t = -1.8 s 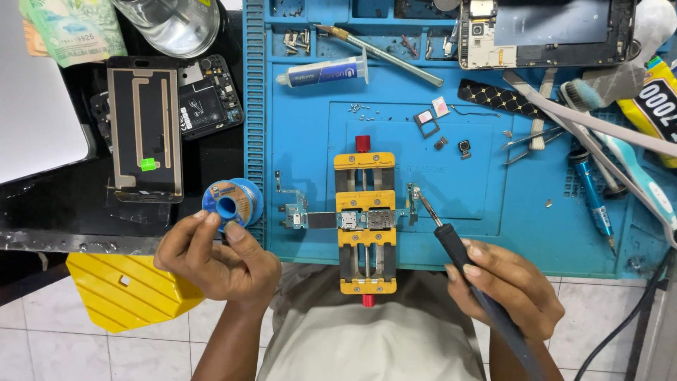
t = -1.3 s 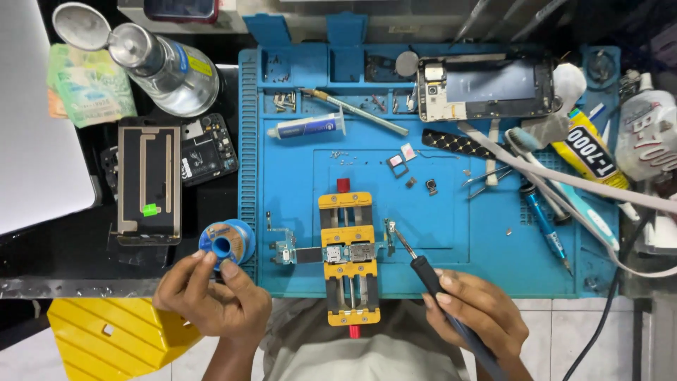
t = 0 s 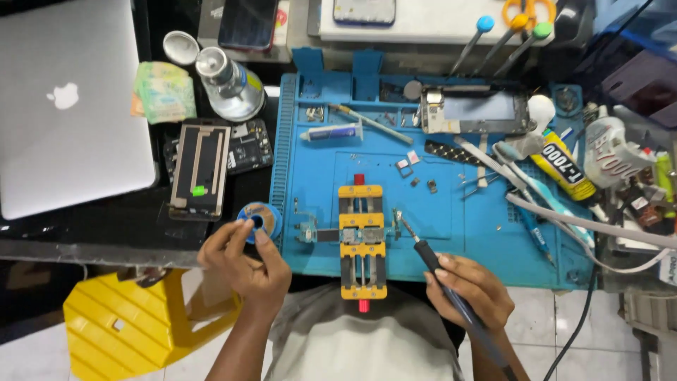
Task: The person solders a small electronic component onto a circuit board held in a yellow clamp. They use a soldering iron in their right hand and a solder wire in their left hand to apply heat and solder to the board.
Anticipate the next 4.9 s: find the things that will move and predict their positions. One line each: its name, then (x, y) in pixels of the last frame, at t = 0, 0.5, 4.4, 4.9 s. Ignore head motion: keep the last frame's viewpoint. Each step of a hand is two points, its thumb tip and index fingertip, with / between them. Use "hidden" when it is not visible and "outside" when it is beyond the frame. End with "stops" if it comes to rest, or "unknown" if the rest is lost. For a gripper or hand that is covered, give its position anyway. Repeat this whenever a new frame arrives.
left hand: (258, 230)/(250, 222) (254, 234)/(245, 225) (134, 173)/(155, 138) (130, 199)/(143, 185)

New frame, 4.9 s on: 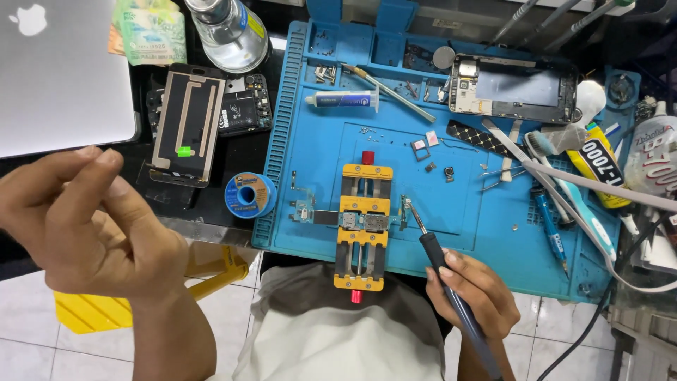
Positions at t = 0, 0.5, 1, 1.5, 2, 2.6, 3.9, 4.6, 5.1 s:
metal tweezers: (506, 175) (506, 175) (506, 175) (506, 175) (506, 175) (506, 175) hidden (548, 138) (480, 152)
left hand: (96, 172)/(112, 158) (95, 175)/(104, 162) (78, 177)/(86, 168) (69, 186)/(70, 179) (66, 188)/(67, 182) (69, 188)/(70, 181) (493, 179)/(521, 179) (509, 169)/(512, 151) (489, 163)/(473, 160)

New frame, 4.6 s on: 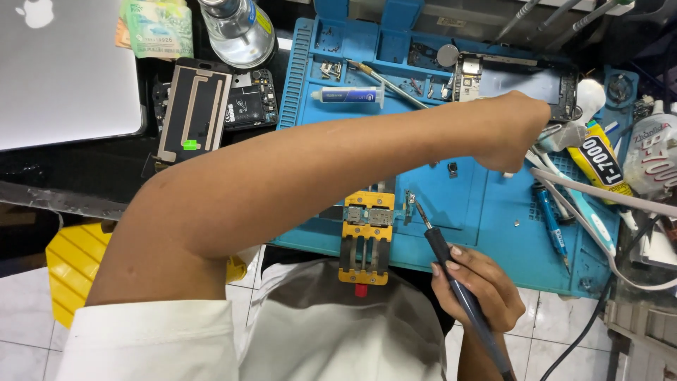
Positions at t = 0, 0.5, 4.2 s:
metal tweezers: (545, 133) (478, 146) hidden
left hand: (507, 165)/(510, 147) (488, 157)/(472, 154) unknown
right hand: (432, 265)/(451, 269) (435, 267)/(452, 269) (439, 282)/(457, 268)

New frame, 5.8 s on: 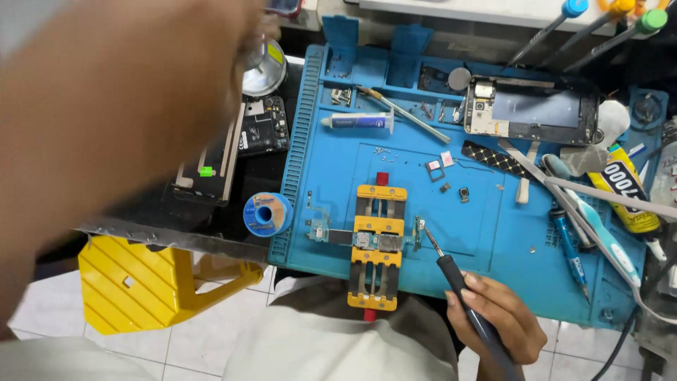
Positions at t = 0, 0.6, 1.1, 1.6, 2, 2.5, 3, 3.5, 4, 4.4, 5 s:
metal tweezers: hidden hidden (359, 198) (477, 168) (472, 171) (477, 179) (455, 201) (446, 202) stops
right hand: (446, 293)/(467, 294) (441, 289)/(464, 289) (444, 287)/(466, 288) (443, 284)/(464, 288) (442, 284)/(462, 288) (441, 285)/(460, 290) (436, 285)/(457, 287) stops

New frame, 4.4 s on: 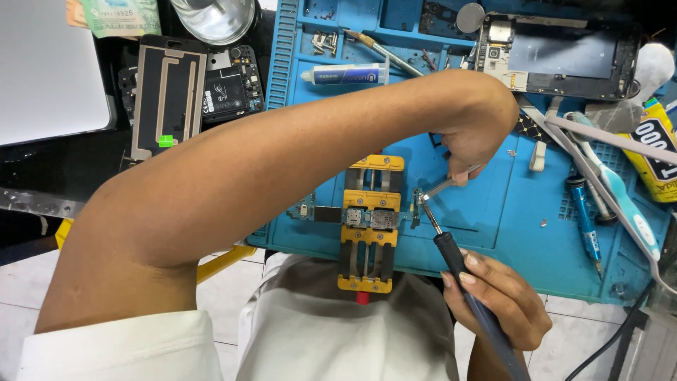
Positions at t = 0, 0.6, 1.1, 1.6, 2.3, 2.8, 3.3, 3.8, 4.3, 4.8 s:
dark-handled soldering iron: (465, 283) (466, 282) (466, 282) (465, 281) (465, 282) (466, 282) (466, 283) (469, 286) (482, 285) (483, 283)
right hand: (442, 275)/(467, 278) (442, 275)/(468, 279) (443, 275)/(466, 279) (443, 275)/(467, 278) (443, 277)/(467, 279) (444, 277)/(467, 280) (444, 277)/(468, 281) (447, 279)/(470, 283) (457, 281)/(483, 281) (460, 280)/(486, 280)

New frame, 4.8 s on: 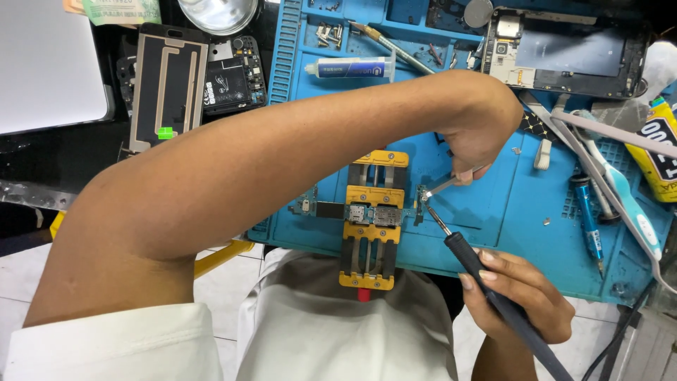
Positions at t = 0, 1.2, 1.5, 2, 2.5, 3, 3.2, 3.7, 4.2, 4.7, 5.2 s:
dark-handled soldering iron: (486, 280) (500, 274) stops
left hand: (464, 181)/(468, 174) (462, 183)/(466, 177) (463, 183)/(468, 177) (462, 183)/(467, 176) (462, 183)/(467, 178) (463, 183)/(464, 178) (463, 183)/(466, 177) (462, 183)/(463, 178) (464, 183)/(464, 180) (464, 180)/(461, 171) (470, 177)/(466, 159)
right hand: (462, 277)/(489, 277) (472, 275)/(501, 270) stops

